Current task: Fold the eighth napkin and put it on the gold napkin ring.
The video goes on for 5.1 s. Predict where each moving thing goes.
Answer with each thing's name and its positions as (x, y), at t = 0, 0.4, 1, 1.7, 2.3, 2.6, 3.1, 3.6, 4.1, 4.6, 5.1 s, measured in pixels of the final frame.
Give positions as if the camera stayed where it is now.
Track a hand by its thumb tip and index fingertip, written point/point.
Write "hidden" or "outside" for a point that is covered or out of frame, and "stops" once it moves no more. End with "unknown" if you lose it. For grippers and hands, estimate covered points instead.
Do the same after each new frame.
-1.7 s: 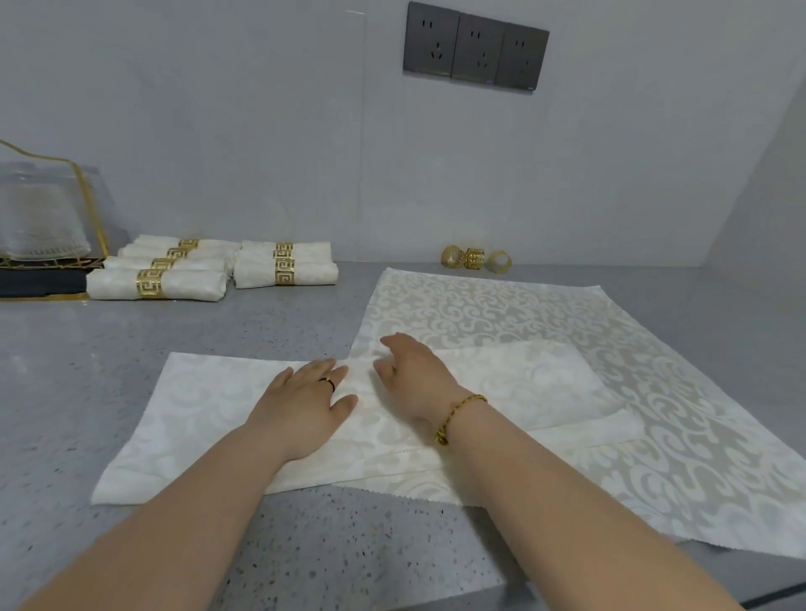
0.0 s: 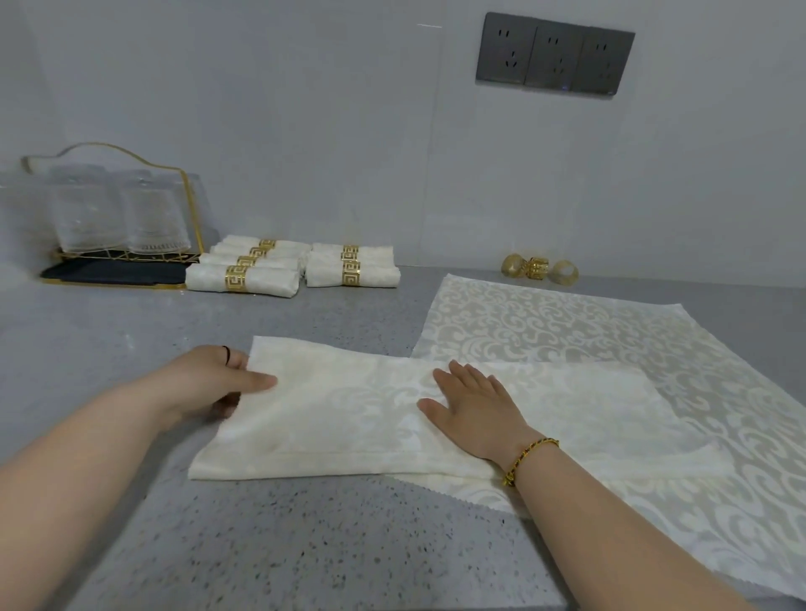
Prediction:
cream patterned cloth napkin: (435, 416) (431, 419) (333, 435) (462, 438) (479, 430) (474, 424) (365, 403) (367, 401) (365, 401) stops
left hand: (274, 384)/(263, 391) (253, 393)/(230, 408) (290, 275)/(291, 278) (501, 401)/(508, 382) (484, 492)/(474, 473) (410, 459)/(402, 477) (291, 349)/(320, 344) (328, 419)/(349, 420) (324, 423)/(347, 423) (327, 421)/(344, 421) (337, 436)/(355, 422)
right hand: (419, 397)/(431, 363) (419, 401)/(417, 362) (331, 279)/(309, 324) (491, 370)/(500, 386) (544, 423)/(588, 422) (548, 407)/(575, 441) (477, 444)/(465, 441) (456, 458)/(462, 451) (465, 433)/(472, 440) (446, 435)/(476, 451) (432, 424)/(420, 428)

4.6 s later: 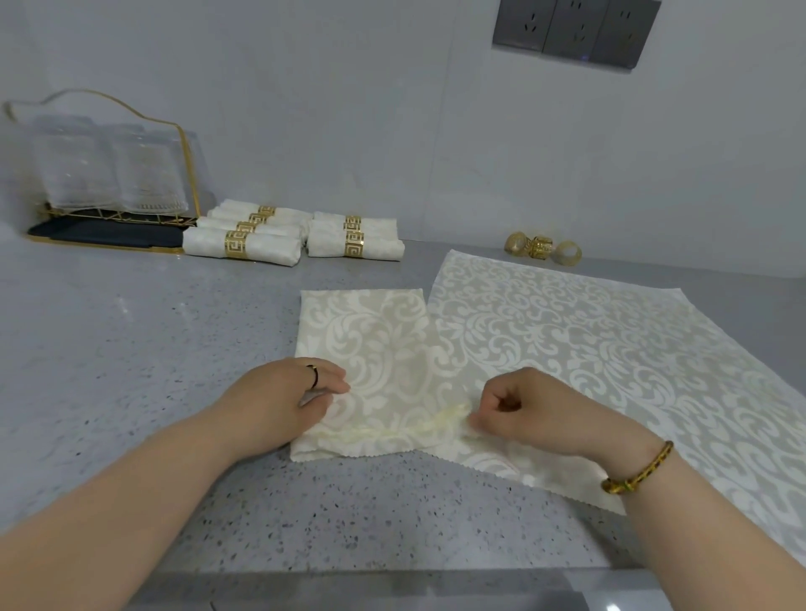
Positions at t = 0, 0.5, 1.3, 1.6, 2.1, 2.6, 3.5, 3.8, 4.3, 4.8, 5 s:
cream patterned cloth napkin: (371, 369) (370, 371) (374, 368) (374, 357) (372, 351) (373, 351) (379, 360) (381, 398) (379, 392) (379, 382) (378, 367)
left hand: (336, 389)/(355, 389) (347, 404)/(365, 391) (325, 446)/(314, 456) (305, 378)/(314, 397) (311, 362)/(304, 373) (295, 411)/(308, 414) (312, 375)/(314, 385) (305, 410)/(311, 418) (319, 392)/(304, 389) (325, 403)/(330, 388) (317, 351)/(317, 360)
right hand: (457, 405)/(488, 422) (441, 396)/(428, 399) (448, 399)/(435, 390) (446, 375)/(456, 401) (431, 370)/(445, 379) (450, 378)/(438, 392) (457, 380)/(445, 388) (470, 415)/(482, 434) (452, 394)/(453, 365) (446, 403)/(436, 387) (443, 360)/(461, 380)

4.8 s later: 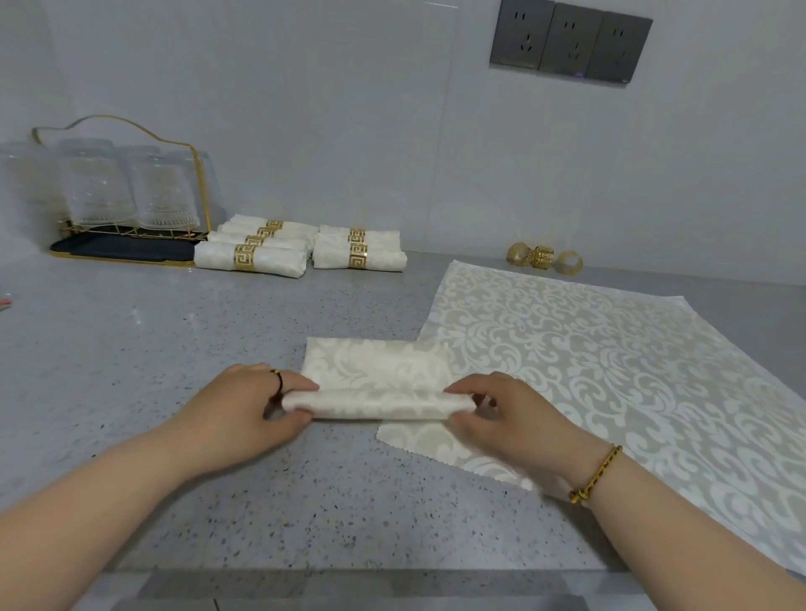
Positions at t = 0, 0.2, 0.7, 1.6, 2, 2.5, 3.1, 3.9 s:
cream patterned cloth napkin: (378, 388) (378, 374) (378, 369) (372, 391) (379, 393) (374, 392) (380, 390) (352, 383)
left hand: (326, 408)/(331, 394) (319, 358)/(319, 367) (354, 386)/(340, 375) (339, 370)/(335, 358) (395, 409)/(414, 364) (401, 403)/(400, 383) (388, 385)/(399, 363) (437, 382)/(422, 366)
right hand: (443, 409)/(434, 392) (440, 366)/(458, 386) (426, 384)/(422, 375) (422, 360)/(447, 386) (411, 357)/(428, 370) (431, 407)/(432, 388) (422, 379)/(425, 374) (429, 364)/(436, 371)

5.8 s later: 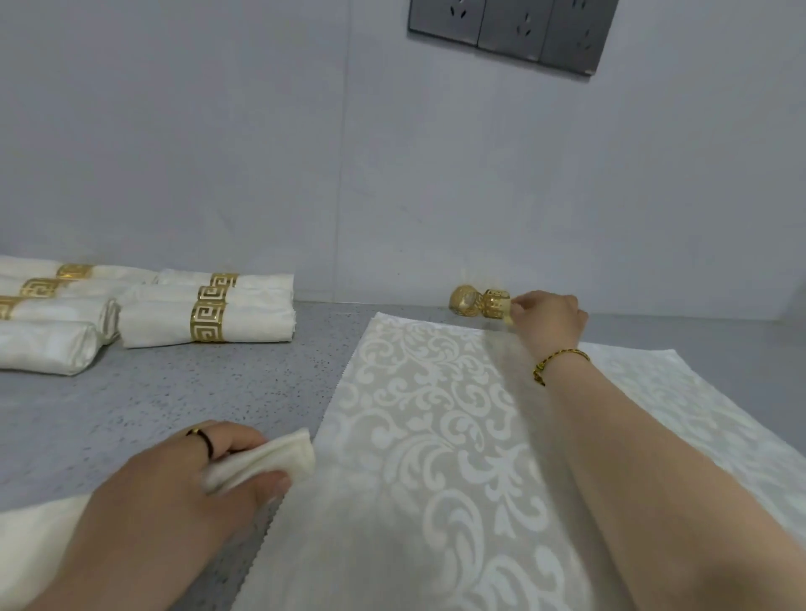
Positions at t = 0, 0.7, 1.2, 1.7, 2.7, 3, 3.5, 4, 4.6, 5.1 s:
cream patterned cloth napkin: (164, 504) (68, 607) outside outside outside outside outside outside outside outside
gold napkin ring: (519, 310) (411, 518) (381, 504) outside outside outside outside outside outside outside
left hand: (290, 487)/(297, 441) (259, 520)/(282, 464) (200, 535)/(173, 570) (187, 583)/(140, 574) outside/(261, 568) outside/(261, 585) outside/(252, 607) outside/(235, 578) outside/(224, 594) outside/(253, 522)
right hand: (522, 304)/(511, 305) (383, 513)/(410, 407) (349, 513)/(393, 433) outside/(209, 524) (241, 564)/(258, 566) outside outside (366, 556)/(370, 591) (300, 604)/(265, 539) outside/(245, 515)

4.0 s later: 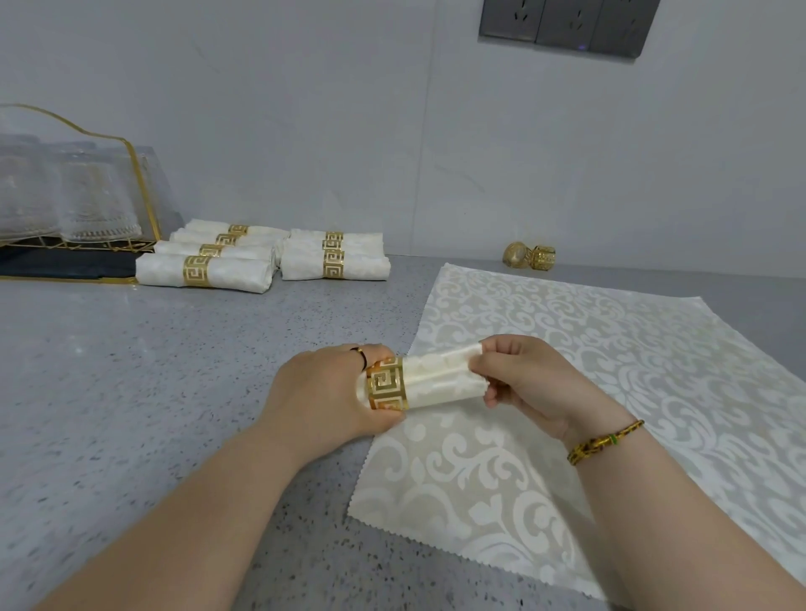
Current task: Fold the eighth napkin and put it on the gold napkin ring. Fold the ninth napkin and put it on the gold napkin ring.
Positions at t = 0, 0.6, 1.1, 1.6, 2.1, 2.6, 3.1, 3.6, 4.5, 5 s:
cream patterned cloth napkin: (390, 382) (378, 397) (379, 399) (369, 404) (390, 401) (385, 398) (384, 398) (406, 400) (330, 292) (332, 275)
gold napkin ring: (385, 383) (388, 399) (388, 399) (396, 403) (398, 400) (398, 398) (407, 398) (404, 399) (328, 292) (332, 276)
left hand: (412, 402)/(403, 367) (409, 423)/(392, 383) (408, 436)/(403, 353) (354, 431)/(366, 386) (331, 433)/(343, 387) (336, 421)/(337, 397) (338, 422)/(339, 397) (354, 414)/(370, 344) (275, 284)/(276, 263) (283, 271)/(279, 243)
right hand: (464, 367)/(470, 371) (433, 383)/(411, 358) (417, 413)/(403, 343) (395, 414)/(383, 364) (458, 430)/(439, 383) (406, 435)/(404, 342) (402, 415)/(395, 355) (481, 427)/(472, 374) (386, 294)/(385, 279) (378, 289)/(389, 252)

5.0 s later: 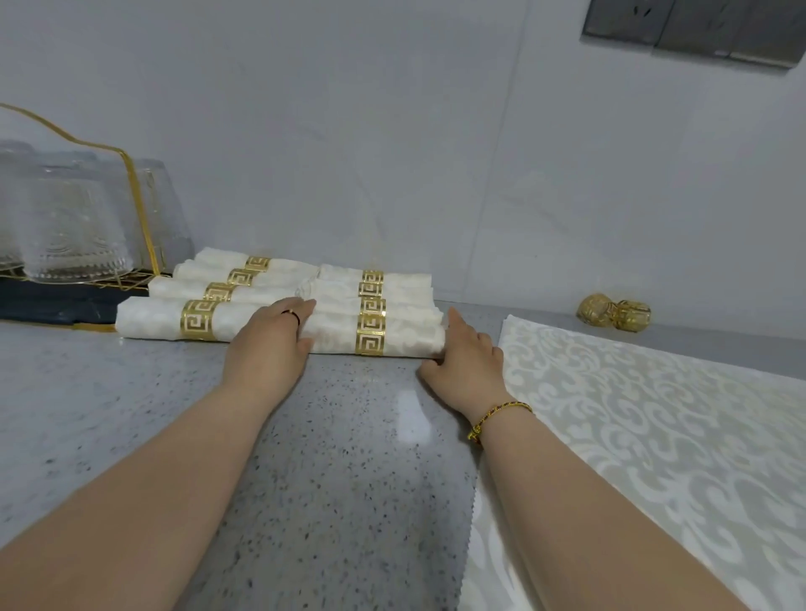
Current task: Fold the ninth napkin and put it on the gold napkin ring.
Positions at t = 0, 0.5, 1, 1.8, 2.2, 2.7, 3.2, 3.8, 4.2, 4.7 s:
cream patterned cloth napkin: (680, 485) (680, 485) (680, 485) (688, 497) (633, 504) (548, 520) (498, 501) (457, 498) (444, 480) (456, 471)
left hand: (308, 327)/(306, 288) (428, 536)/(420, 462) unknown
right hand: (430, 356)/(446, 306) (520, 472)/(511, 397) unknown

